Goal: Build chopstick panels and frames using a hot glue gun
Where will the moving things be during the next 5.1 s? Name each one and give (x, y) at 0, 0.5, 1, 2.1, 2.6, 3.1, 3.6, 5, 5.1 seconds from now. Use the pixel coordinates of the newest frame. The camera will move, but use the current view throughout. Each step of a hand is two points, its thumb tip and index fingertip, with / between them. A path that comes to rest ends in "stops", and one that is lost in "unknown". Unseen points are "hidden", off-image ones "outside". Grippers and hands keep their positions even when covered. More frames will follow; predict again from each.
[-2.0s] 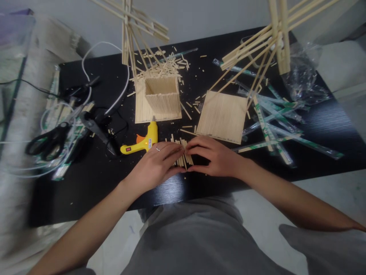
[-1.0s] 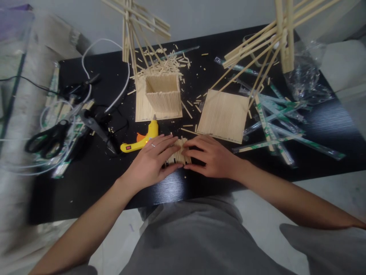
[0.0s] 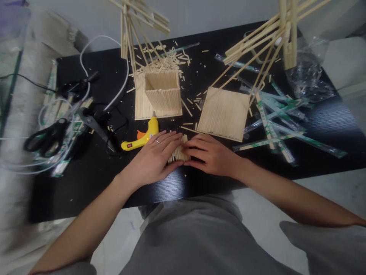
left hand: (182, 162)/(185, 142) (181, 164)/(183, 145) (184, 162)/(184, 145) (177, 165)/(181, 153) (177, 164)/(181, 152) (170, 171)/(172, 151) (170, 167)/(173, 151) (174, 165)/(176, 149) (174, 165)/(176, 149)
right hand: (185, 164)/(182, 157) (190, 163)/(184, 154) (189, 162)/(182, 158) (187, 163)/(181, 155) (186, 163)/(181, 156) (179, 175)/(169, 152) (178, 175)/(171, 157) (182, 162)/(174, 160) (182, 162)/(175, 160)

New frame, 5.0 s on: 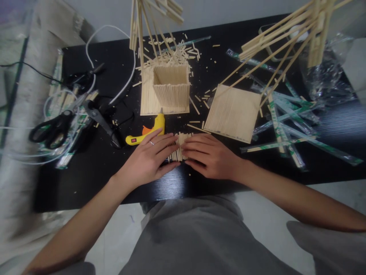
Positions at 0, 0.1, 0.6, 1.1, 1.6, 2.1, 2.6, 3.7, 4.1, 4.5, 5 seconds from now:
left hand: (178, 163)/(182, 147) (179, 163)/(182, 147) (179, 161)/(182, 148) (179, 160)/(182, 149) (170, 164)/(174, 150) (169, 162)/(173, 150) (171, 164)/(174, 148) (172, 162)/(176, 155) (174, 163)/(178, 155) stops

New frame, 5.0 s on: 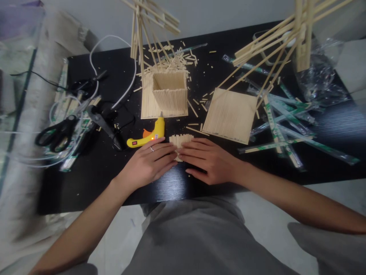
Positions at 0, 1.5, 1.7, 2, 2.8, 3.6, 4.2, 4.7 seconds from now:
single short wooden stick: (195, 130) (195, 130) (195, 130) (195, 130) (195, 130) (197, 149) hidden hidden
left hand: (175, 163)/(180, 156) (185, 163)/(187, 150) (187, 162)/(189, 151) (187, 162)/(189, 151) (158, 144)/(148, 160) (161, 146)/(151, 160) (162, 147)/(152, 160) (179, 162)/(183, 153)
right hand: (187, 169)/(177, 158) (195, 155)/(187, 155) (194, 155)/(188, 156) (193, 156)/(187, 156) (208, 139)/(205, 137) (201, 154)/(201, 156) (201, 154)/(196, 149) (195, 161)/(192, 153)

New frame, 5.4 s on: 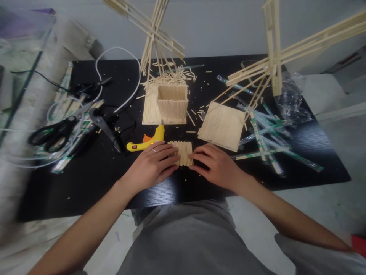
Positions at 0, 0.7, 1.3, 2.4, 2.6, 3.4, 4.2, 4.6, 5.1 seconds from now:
chopsticks in green and clear wrapper: (261, 154) (261, 154) (261, 154) (261, 154) (261, 154) (261, 154) (272, 150) (200, 173) (183, 172)
left hand: (176, 166)/(182, 159) (176, 166)/(181, 159) (176, 166)/(182, 159) (181, 166)/(185, 161) (181, 166)/(186, 162) (173, 165)/(177, 154) (157, 150)/(159, 144) (171, 176)/(175, 169) (165, 173)/(169, 171)
right hand: (190, 166)/(188, 159) (188, 165)/(188, 160) (188, 166)/(188, 159) (187, 166)/(185, 160) (187, 165)/(185, 161) (199, 162)/(197, 155) (248, 150)/(239, 146) (180, 177)/(178, 175) (198, 171)/(195, 171)

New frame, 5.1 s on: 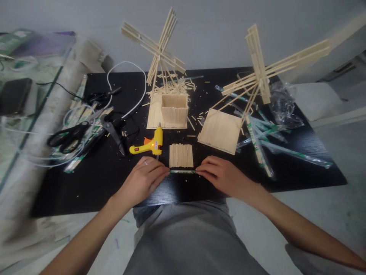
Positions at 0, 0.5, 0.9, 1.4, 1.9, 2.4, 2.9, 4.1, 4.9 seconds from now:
left hand: (167, 173)/(171, 171) (167, 175)/(173, 173) (167, 173)/(172, 171) (168, 174)/(171, 169) (165, 175)/(172, 172) (167, 173)/(172, 170) (169, 169)/(171, 169) (175, 167)/(182, 160) (176, 168)/(181, 162)
right hand: (199, 172)/(195, 172) (193, 171)/(191, 167) (194, 169)/(195, 170) (198, 172)/(197, 173) (202, 173)/(198, 173) (197, 169)/(195, 170) (195, 168)/(193, 168) (190, 165)/(180, 153) (189, 166)/(180, 156)

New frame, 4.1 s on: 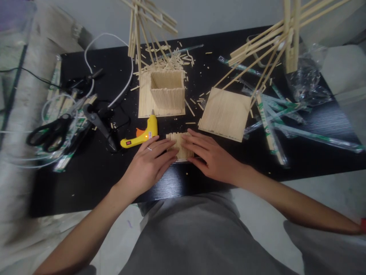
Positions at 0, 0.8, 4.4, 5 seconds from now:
left hand: (173, 160)/(180, 152) (173, 161)/(179, 154) (210, 188)/(212, 186) (155, 126)/(150, 136)

